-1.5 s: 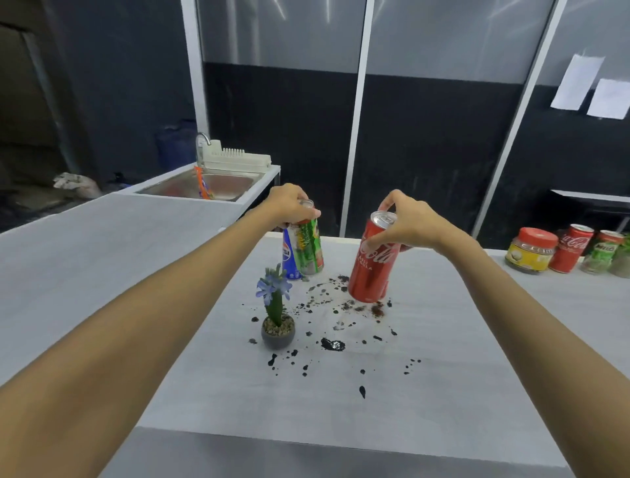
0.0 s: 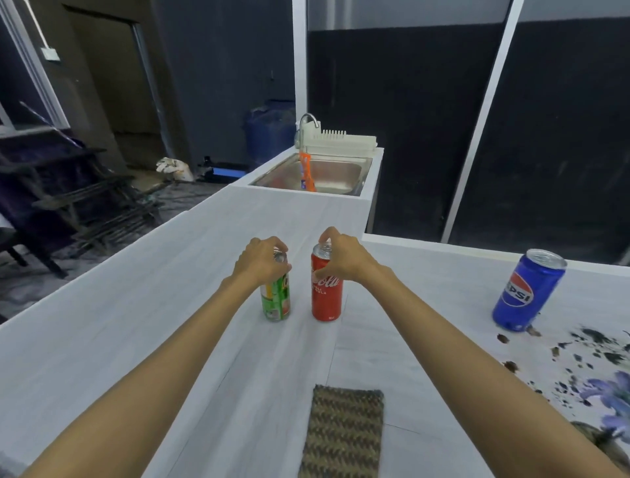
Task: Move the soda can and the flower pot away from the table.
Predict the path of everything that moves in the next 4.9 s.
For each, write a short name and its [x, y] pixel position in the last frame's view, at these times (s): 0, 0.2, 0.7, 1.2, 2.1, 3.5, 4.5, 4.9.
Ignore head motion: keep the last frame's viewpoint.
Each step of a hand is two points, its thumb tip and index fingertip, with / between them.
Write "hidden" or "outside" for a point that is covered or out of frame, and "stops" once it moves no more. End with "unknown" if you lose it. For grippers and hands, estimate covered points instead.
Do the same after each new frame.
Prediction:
red Coca-Cola can: outside outside outside outside [597, 225] [311, 323] stops
blue Pepsi can: [529, 290] [529, 290] [529, 290] [535, 296] [435, 264] [238, 324] stops
small grey pot with blue flower: [602, 443] [602, 443] [602, 443] [602, 443] [602, 443] [602, 443] [491, 424] [279, 410]
left hand: [290, 261]/[285, 245] [315, 247]/[309, 231] [591, 256]/[571, 233] [586, 281]/[554, 248] [453, 236]/[449, 206] [445, 416]/[423, 359] [348, 470]/[320, 415] [211, 466]/[195, 417]
right hand: [309, 278]/[320, 240] [330, 291]/[349, 235] [599, 283]/[592, 251] outside [595, 200]/[609, 164] outside [471, 450]/[483, 393] [249, 444]/[276, 379]

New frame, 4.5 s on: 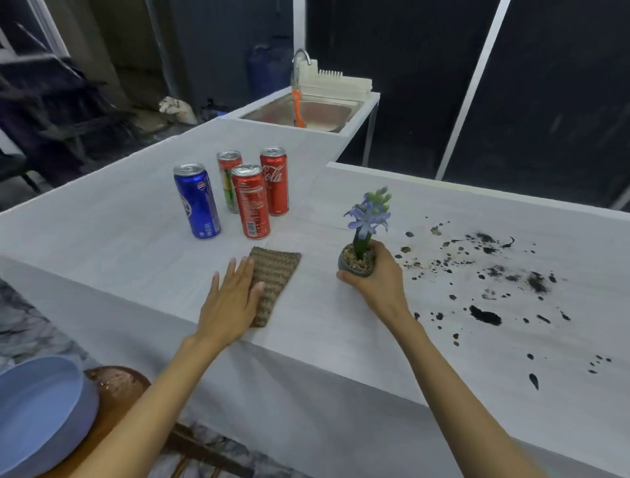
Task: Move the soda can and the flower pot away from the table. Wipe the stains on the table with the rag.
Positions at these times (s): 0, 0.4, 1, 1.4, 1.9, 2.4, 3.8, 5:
small grey pot with blue flower: [357, 260] [221, 248] [207, 246] [207, 246] [207, 246] [207, 246] [207, 246] hidden
brown striped rag: [269, 281] [269, 281] [272, 284] [301, 296] [400, 311] [350, 317] [347, 265] [468, 326]
left hand: [259, 280]/[248, 254] [172, 275]/[165, 252] [191, 288]/[195, 261] [242, 295]/[250, 270] [310, 295]/[317, 269] [314, 276]/[320, 257] [315, 250]/[325, 231] [390, 290]/[400, 266]
right hand: [337, 270]/[358, 243] [195, 259]/[220, 230] [231, 268]/[244, 243] [270, 283]/[275, 259] [406, 313]/[386, 284] [343, 306]/[348, 278] [343, 257]/[342, 238] [460, 321]/[486, 307]

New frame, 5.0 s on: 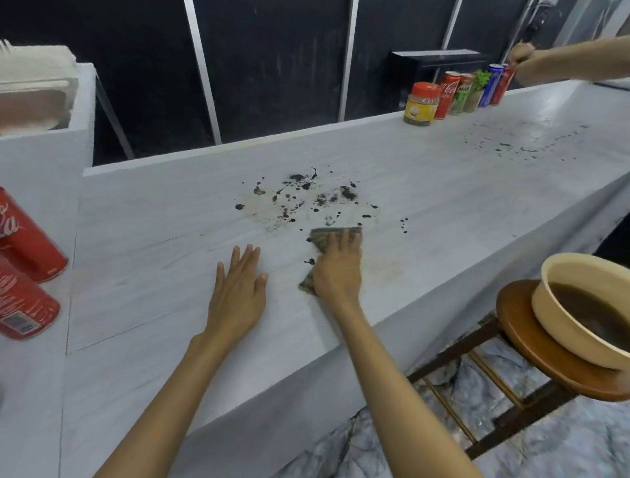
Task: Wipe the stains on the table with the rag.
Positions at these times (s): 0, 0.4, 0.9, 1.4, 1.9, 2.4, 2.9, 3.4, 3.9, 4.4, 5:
brown striped rag: [330, 254] [367, 243] [330, 239] [404, 221] [360, 219] [406, 201] [312, 226] [397, 227] [331, 238] [379, 184] [359, 182]
left hand: [262, 269]/[255, 242] [269, 263]/[262, 237] [271, 255]/[260, 232] [311, 239]/[299, 218] [303, 237]/[286, 218] [301, 237]/[282, 220] [302, 235]/[283, 220] [304, 234]/[285, 223] [301, 235]/[277, 221] [278, 240]/[251, 233] [273, 238]/[244, 233]
right hand: [327, 255]/[335, 231] [380, 234]/[375, 210] [312, 232]/[333, 215] [413, 213]/[410, 194] [351, 213]/[355, 197] [401, 187]/[388, 175] [316, 221]/[303, 206] [399, 222]/[395, 203] [331, 234]/[312, 220] [372, 179]/[368, 166] [357, 167]/[342, 155]

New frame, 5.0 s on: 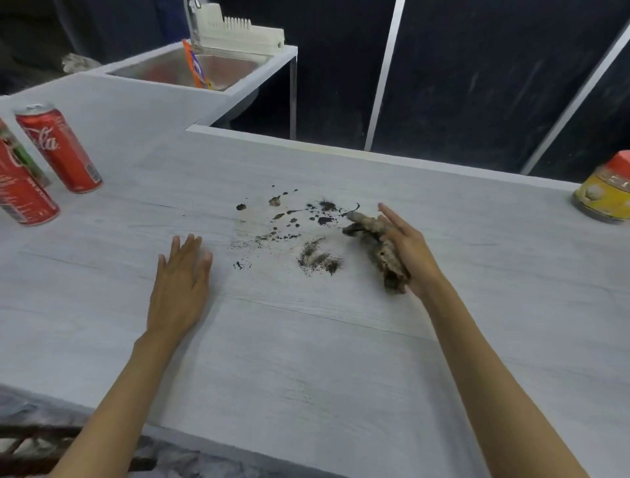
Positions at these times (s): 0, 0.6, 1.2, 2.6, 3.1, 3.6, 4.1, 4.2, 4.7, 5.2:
brown striped rag: [381, 249] [319, 255] [340, 210] [335, 194] [280, 231] [268, 199] [319, 214] [349, 206] [278, 232] [304, 261]
left hand: [205, 254]/[197, 234] [209, 253]/[200, 235] [199, 229]/[192, 207] [194, 225]/[190, 208] [192, 223]/[188, 205] [192, 223]/[189, 204] [195, 223]/[192, 204] stops
right hand: [385, 228]/[378, 205] [327, 239]/[315, 219] [331, 203]/[341, 188] [336, 180]/[333, 174] [279, 224]/[254, 217] [262, 191]/[249, 183] [320, 202]/[293, 192] [348, 196]/[324, 183] [278, 217]/[261, 207] [297, 250]/[315, 231]

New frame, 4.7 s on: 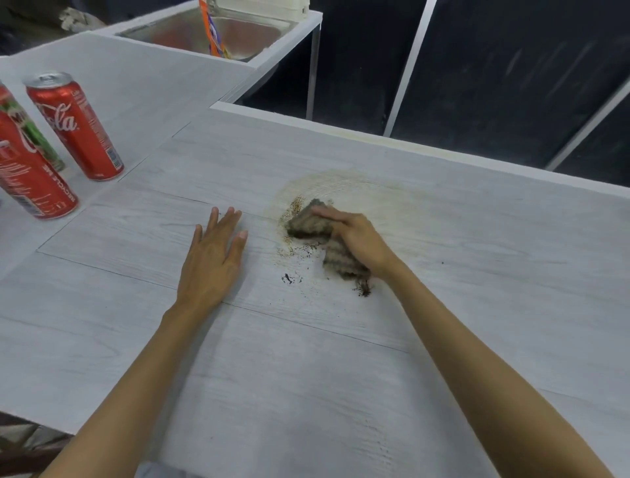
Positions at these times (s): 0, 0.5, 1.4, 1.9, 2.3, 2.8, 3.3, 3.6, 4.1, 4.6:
brown striped rag: [328, 239] [360, 276] [330, 219] [321, 238] [285, 230] [338, 246] [316, 271] [283, 237] [331, 228] [382, 270]
right hand: [330, 223]/[309, 209] [354, 264]/[371, 240] [331, 215]/[342, 192] [328, 224]/[306, 206] [288, 222]/[270, 206] [341, 234]/[327, 213] [322, 262]/[298, 240] [284, 227]/[274, 206] [336, 216]/[329, 197] [391, 263]/[380, 234]

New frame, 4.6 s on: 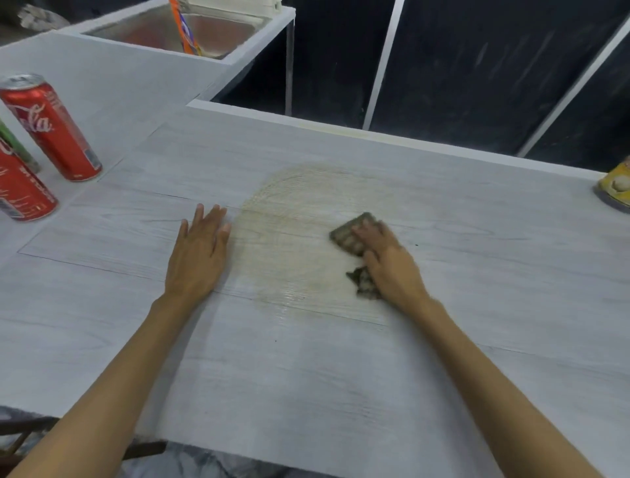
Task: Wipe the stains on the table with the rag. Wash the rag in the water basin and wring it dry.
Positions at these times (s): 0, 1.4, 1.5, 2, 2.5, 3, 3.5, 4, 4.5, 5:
brown striped rag: [360, 253] [207, 274] [232, 268] [175, 243] [249, 233] [297, 235] outside outside outside outside
left hand: [224, 224]/[222, 205] [146, 231]/[144, 208] [144, 231]/[143, 207] [138, 226]/[141, 203] [157, 238]/[159, 213] [140, 259]/[137, 231] outside outside outside outside
right hand: [368, 246]/[357, 220] [211, 265]/[187, 245] [238, 259]/[210, 242] [176, 234]/[157, 216] [251, 226]/[241, 206] [301, 228]/[295, 208] [6, 304]/outside outside outside outside

